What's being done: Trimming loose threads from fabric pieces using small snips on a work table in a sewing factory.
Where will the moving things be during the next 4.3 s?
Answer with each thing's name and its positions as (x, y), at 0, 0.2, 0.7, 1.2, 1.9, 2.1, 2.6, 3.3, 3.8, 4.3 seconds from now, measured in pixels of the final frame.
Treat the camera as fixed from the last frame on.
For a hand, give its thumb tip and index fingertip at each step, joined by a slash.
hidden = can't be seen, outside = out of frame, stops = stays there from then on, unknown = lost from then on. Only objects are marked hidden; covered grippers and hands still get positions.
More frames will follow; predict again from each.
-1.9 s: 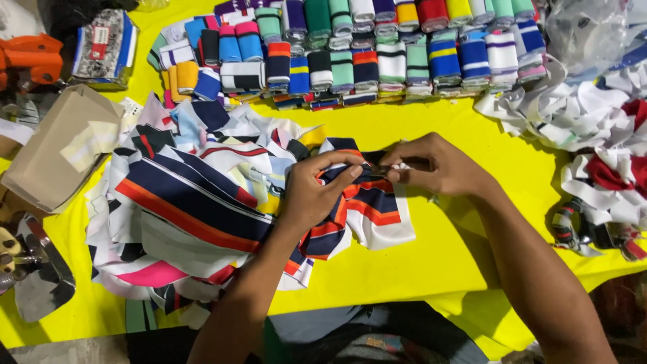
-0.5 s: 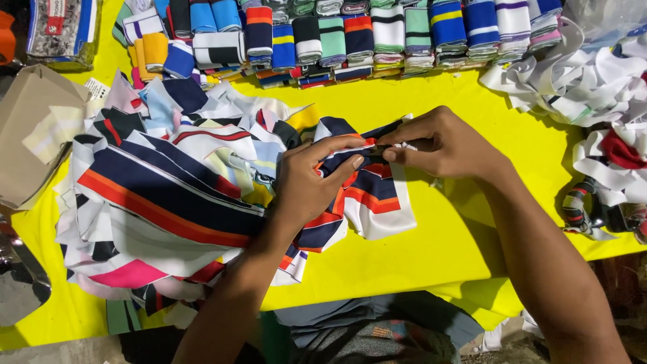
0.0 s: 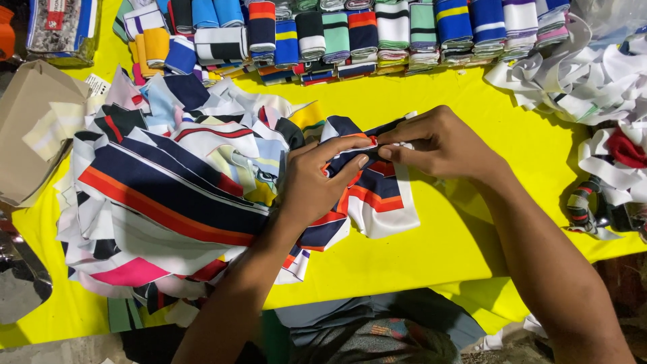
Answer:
left hand: (364, 155)/(372, 139) (362, 154)/(371, 140) (362, 155)/(370, 139) (365, 156)/(373, 139) (365, 156)/(375, 143) (365, 156)/(375, 141) (351, 148)/(365, 140) (362, 154)/(366, 140) stops

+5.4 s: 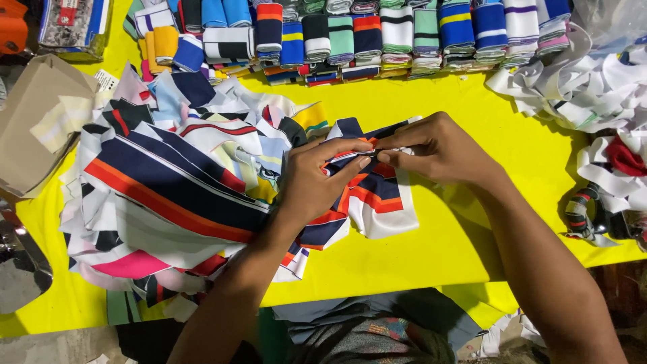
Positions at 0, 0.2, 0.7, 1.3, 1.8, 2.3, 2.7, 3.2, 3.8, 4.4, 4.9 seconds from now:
small thread snips: (388, 151) (392, 150) (388, 152) (388, 154) (395, 147) (407, 148) (449, 120) (440, 114) (430, 108) (422, 111) (418, 113)
navy, orange and white striped fabric piece: (358, 185) (358, 184) (358, 185) (359, 186) (359, 183) (363, 181) (363, 175) (362, 173) (367, 170) (368, 169) (368, 175)
left hand: (366, 156)/(373, 144) (366, 156)/(371, 143) (368, 157)/(374, 143) (369, 159)/(375, 143) (366, 152)/(369, 137) (365, 159)/(366, 114) (351, 157)/(341, 151) (343, 149)/(335, 139) (351, 161)/(367, 155) (359, 164)/(368, 148) (363, 161)/(364, 153)
right hand: (382, 155)/(367, 149) (387, 153)/(370, 146) (382, 157)/(366, 149) (380, 159)/(365, 151) (393, 150)/(377, 144) (381, 162)/(362, 125) (415, 145)/(417, 139) (419, 131)/(416, 135) (408, 126)/(404, 128) (400, 125)/(396, 127) (394, 126)/(396, 127)

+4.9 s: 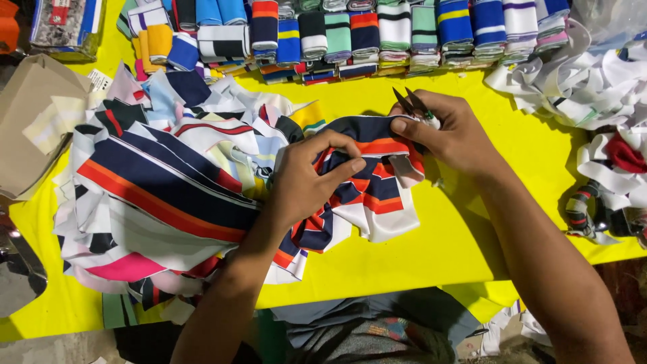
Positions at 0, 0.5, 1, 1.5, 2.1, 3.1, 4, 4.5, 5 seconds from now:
small thread snips: (417, 109) (410, 104) (385, 145) (383, 145) (384, 146) stops
left hand: (361, 158)/(361, 150) (356, 153)/(360, 144) (354, 148)/(362, 140) (357, 150)/(361, 137) (356, 147)/(355, 140) (363, 155)/(363, 138) (365, 159)/(370, 142) stops
right hand: (392, 122)/(394, 123) (417, 106)/(392, 107) (389, 143)/(382, 156) (391, 146)/(377, 144) (390, 147)/(378, 146) (387, 147)/(376, 147) (383, 150)/(368, 146) stops

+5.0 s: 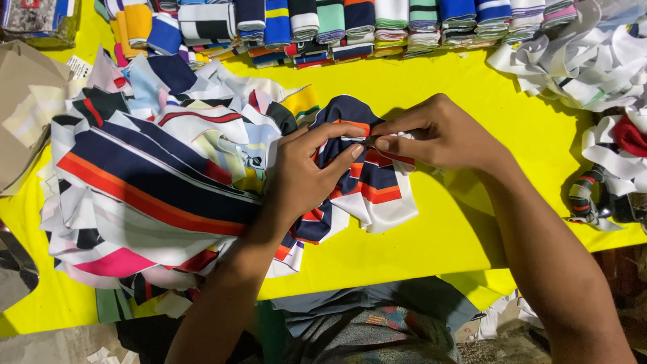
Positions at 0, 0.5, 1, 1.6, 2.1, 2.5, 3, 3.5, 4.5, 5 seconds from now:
small thread snips: (383, 139) (382, 139) (379, 138) (379, 134) (380, 134) (381, 132) (382, 128) (395, 114) (391, 138) (387, 141)
left hand: (359, 145)/(365, 131) (358, 145)/(364, 129) (353, 142)/(362, 130) (357, 140)/(361, 122) (355, 139)/(361, 123) (352, 136)/(362, 123) (345, 130)/(353, 117) (345, 133)/(351, 117) (351, 138)/(359, 130) (354, 141)/(358, 129)
right hand: (378, 141)/(361, 136) (377, 141)/(361, 132) (377, 138)/(364, 132) (379, 135)/(364, 130) (379, 135)/(363, 129) (381, 131)/(365, 126) (385, 129)/(371, 122) (389, 123)/(387, 108) (397, 145)/(376, 129) (392, 148)/(371, 136)

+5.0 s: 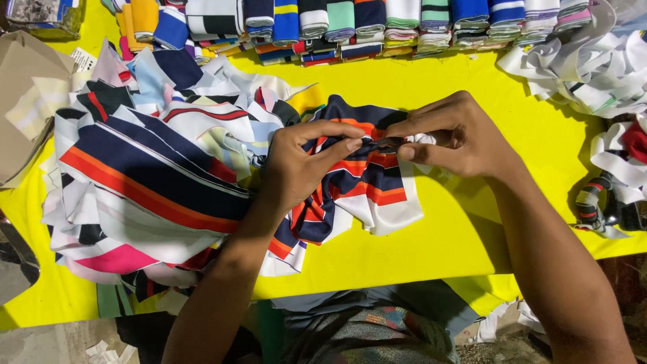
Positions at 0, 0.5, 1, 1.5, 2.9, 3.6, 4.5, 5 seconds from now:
right hand: (400, 150)/(378, 137) (391, 148)/(372, 135) (389, 140)/(373, 129) (388, 141)/(372, 133) (388, 137)/(372, 128) stops

